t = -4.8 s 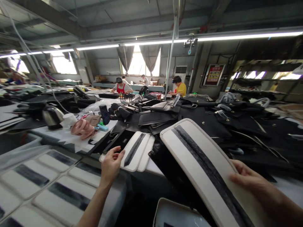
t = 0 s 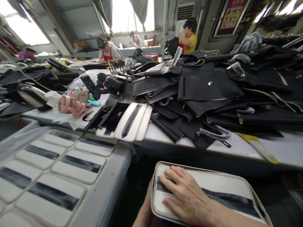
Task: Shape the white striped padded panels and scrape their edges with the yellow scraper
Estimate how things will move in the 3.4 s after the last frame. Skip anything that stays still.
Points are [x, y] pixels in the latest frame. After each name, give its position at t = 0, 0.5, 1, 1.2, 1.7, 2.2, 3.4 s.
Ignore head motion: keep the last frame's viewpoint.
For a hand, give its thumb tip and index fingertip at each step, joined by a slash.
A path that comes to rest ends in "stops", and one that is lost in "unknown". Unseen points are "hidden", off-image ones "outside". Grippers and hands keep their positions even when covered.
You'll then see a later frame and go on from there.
white padded panel with black stripe: [206, 197] [206, 200] [206, 201] [204, 202] [205, 203] [199, 202] [193, 206]
black leather bag body with cream rim: [201, 218] [200, 221] outside outside outside outside outside
right hand: [168, 202]/[161, 181] [163, 211]/[156, 183] [165, 206]/[157, 182] [164, 211]/[155, 182] [160, 210]/[154, 179] [151, 211]/[148, 181] outside/[140, 176]

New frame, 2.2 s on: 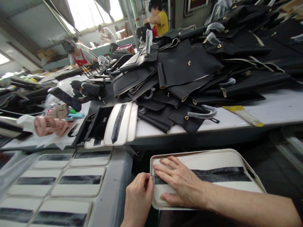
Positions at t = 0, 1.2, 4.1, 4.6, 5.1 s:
white padded panel with black stripe: [204, 178] [200, 184] [178, 170] [173, 175] [182, 176]
black leather bag body with cream rim: [201, 213] [195, 222] [182, 179] [174, 193] [183, 199]
left hand: [154, 177]/[153, 182] [148, 183]/[141, 181] [175, 173]/[188, 168] [182, 180]/[191, 169] [183, 164]/[197, 166]
right hand: [163, 200]/[154, 174] [156, 218]/[144, 173] unknown

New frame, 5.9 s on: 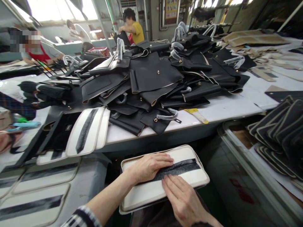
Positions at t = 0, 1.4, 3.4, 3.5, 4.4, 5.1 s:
white padded panel with black stripe: [163, 175] [150, 170] [146, 170] [147, 170] [150, 173] [152, 175]
black leather bag body with cream rim: [163, 201] [150, 183] [147, 178] [148, 178] [152, 181] [154, 183]
left hand: [165, 167]/[176, 165] [163, 160]/[163, 161] [170, 178]/[177, 164] [172, 179]/[178, 164] [183, 187]/[186, 170] [183, 183]/[184, 166]
right hand: [172, 191]/[161, 181] [147, 191]/[151, 184] [175, 163]/[168, 158] [175, 160]/[167, 157] [187, 164]/[179, 159] [185, 162]/[180, 167]

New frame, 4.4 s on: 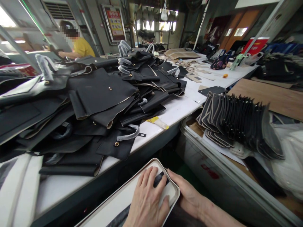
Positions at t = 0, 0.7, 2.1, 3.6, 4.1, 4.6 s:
white padded panel with black stripe: [133, 205] [136, 205] [136, 196] [139, 209] [141, 215] [139, 221]
black leather bag body with cream rim: [137, 213] [140, 216] [142, 205] [132, 192] [125, 196] [124, 199]
left hand: [170, 198]/[168, 177] [169, 194]/[165, 174] [152, 168]/[157, 161] [150, 181]/[149, 180] [143, 192]/[149, 176] [141, 203]/[152, 180]
right hand: [167, 171]/[159, 169] [164, 171]/[162, 177] [165, 161]/[163, 165] [148, 160]/[153, 164] [140, 183]/[142, 182] [137, 178]/[139, 177]

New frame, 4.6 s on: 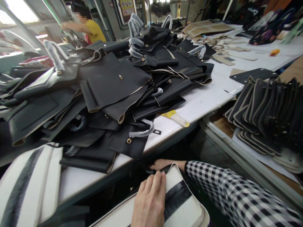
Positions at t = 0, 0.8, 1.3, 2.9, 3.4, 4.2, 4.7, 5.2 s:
white padded panel with black stripe: [151, 211] [164, 196] [170, 193] [167, 184] [166, 185] [168, 183] stops
black leather bag body with cream rim: [137, 186] [151, 175] [157, 172] [159, 182] [158, 185] [148, 200] [149, 200] [140, 200]
left hand: [154, 194]/[165, 174] [143, 178]/[145, 172] [148, 177]/[153, 174] [143, 177]/[144, 171] [135, 177]/[143, 173] [146, 172]/[153, 171] [150, 179]/[151, 175] [136, 165]/[140, 168]
right hand: [149, 168]/[151, 167] [144, 152]/[152, 162] [149, 159]/[157, 164] [146, 168]/[148, 170] [140, 173]/[148, 174] [140, 172]/[157, 171] [142, 175]/[156, 176] [136, 180]/[136, 180]

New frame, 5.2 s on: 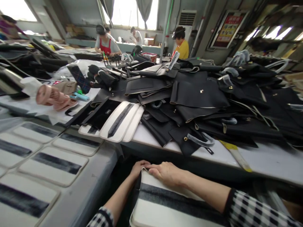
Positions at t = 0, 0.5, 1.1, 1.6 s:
white padded panel with black stripe: [173, 202] [164, 205] [160, 224] [159, 220]
black leather bag body with cream rim: [142, 186] [158, 172] [161, 181] [156, 177]
left hand: [155, 159]/[154, 164] [142, 174]/[138, 171] [135, 186]/[128, 183] [141, 182]/[135, 180]
right hand: [151, 169]/[147, 169] [172, 183]/[164, 173] [189, 200]/[179, 190] [155, 185]/[149, 177]

